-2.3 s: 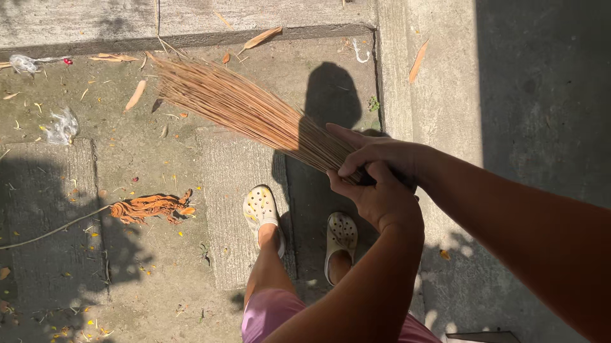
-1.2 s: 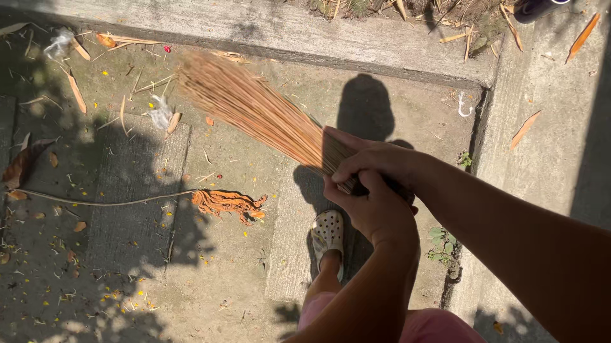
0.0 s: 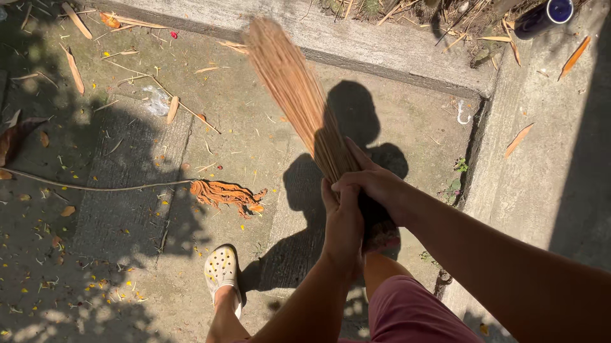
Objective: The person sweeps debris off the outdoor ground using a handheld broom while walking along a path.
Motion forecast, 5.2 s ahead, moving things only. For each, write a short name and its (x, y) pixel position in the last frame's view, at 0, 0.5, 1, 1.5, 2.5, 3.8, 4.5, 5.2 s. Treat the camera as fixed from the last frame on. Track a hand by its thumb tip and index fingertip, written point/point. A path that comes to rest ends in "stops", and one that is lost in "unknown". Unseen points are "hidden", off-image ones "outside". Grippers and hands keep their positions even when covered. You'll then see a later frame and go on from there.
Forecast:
left hand: (349, 180)/(325, 182) (83, 233)/(88, 224) (18, 295)/(28, 283) (16, 319)/(37, 303) outside outside outside outside/(17, 329)
right hand: (338, 183)/(343, 142) (73, 227)/(108, 177) (4, 290)/(25, 246) (20, 302)/(37, 283) outside outside outside outside

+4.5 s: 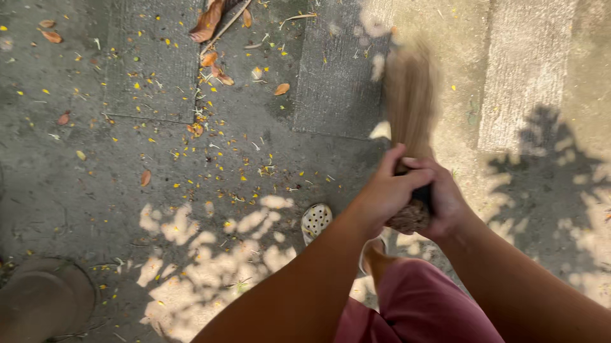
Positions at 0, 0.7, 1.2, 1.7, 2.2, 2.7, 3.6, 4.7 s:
left hand: (430, 173)/(405, 149) (457, 91)/(424, 90) outside/(396, 13) outside outside outside outside outside
right hand: (405, 159)/(383, 164) (430, 80)/(413, 96) outside outside outside outside outside outside

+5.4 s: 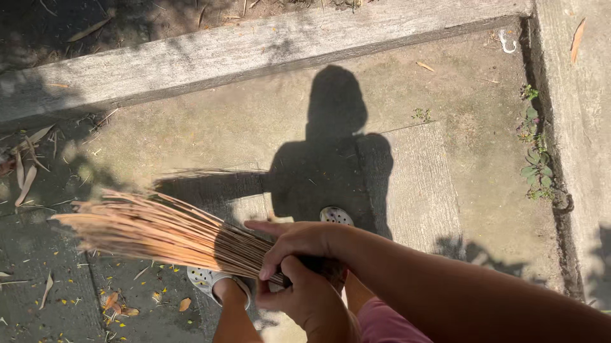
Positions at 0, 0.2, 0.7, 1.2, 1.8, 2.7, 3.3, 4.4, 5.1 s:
left hand: (291, 259)/(269, 271) (379, 217)/(356, 202) (249, 285)/(238, 289) (30, 342)/outside outside outside outside outside outside
right hand: (278, 268)/(263, 223) (364, 205)/(364, 171) (239, 284)/(242, 228) outside/(73, 290) outside outside/(20, 252) outside/(9, 333) outside outside

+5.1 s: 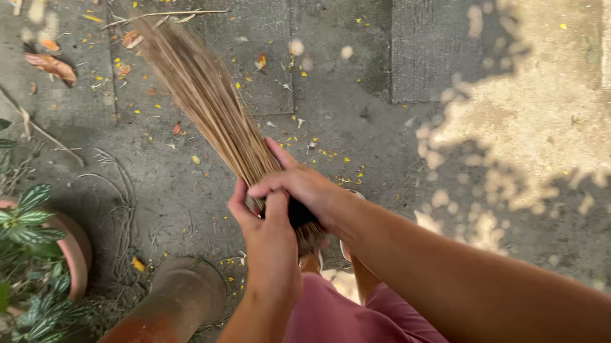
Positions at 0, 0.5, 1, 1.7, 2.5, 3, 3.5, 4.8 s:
left hand: (283, 190)/(254, 183) (236, 160)/(235, 155) (281, 235)/(289, 235) (228, 264)/(243, 268) (210, 188)/(211, 181) (186, 168)/(187, 156) (212, 214)/(212, 251) (208, 256)/(226, 261)
right hand: (265, 187)/(270, 145) (223, 155)/(227, 140) (278, 224)/(265, 237) (225, 248)/(218, 257) (210, 181)/(211, 176) (173, 163)/(180, 134) (227, 240)/(253, 234) (238, 267)/(245, 257)

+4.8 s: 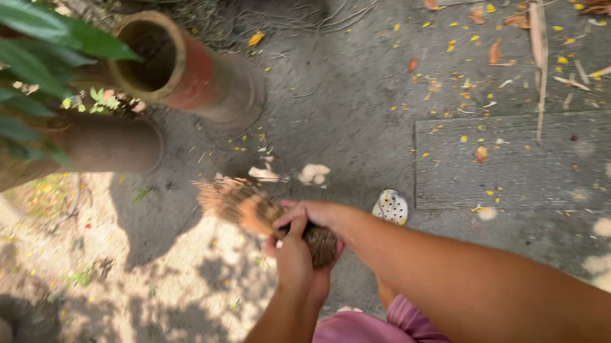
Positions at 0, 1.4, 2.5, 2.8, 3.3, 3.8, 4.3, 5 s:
left hand: (296, 210)/(285, 212) (214, 255)/(226, 244) (357, 169)/(319, 156) (365, 174)/(329, 142) (290, 142)/(276, 114) (242, 110)/(230, 95) (284, 109)/(278, 90) (458, 36)/(417, 50)
right hand: (278, 219)/(280, 202) (211, 249)/(206, 250) (328, 155)/(326, 159) (346, 145)/(351, 125) (275, 119)/(294, 106) (229, 89)/(269, 84) (261, 93)/(297, 88) (415, 65)/(398, 73)

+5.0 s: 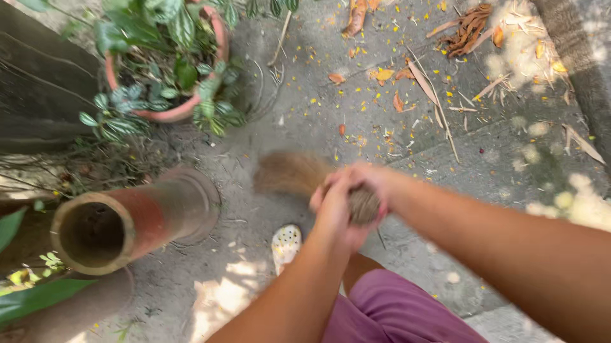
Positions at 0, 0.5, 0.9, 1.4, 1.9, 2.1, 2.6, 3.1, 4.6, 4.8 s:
left hand: (357, 174)/(332, 173) (398, 162)/(362, 167) (377, 100)/(333, 99) (340, 100)/(336, 76) (283, 33)/(284, 35) (300, 116)/(297, 104) (351, 94)/(323, 83) (407, 210)/(392, 204) (374, 119)/(359, 115) (364, 76)/(348, 91)
right hand: (336, 181)/(326, 179) (366, 151)/(358, 138) (341, 89)/(337, 83) (332, 58)/(368, 49) (280, 29)/(270, 36) (305, 112)/(331, 119) (337, 81)/(322, 88) (398, 179)/(384, 173) (367, 114)/(386, 138) (354, 81)/(339, 69)

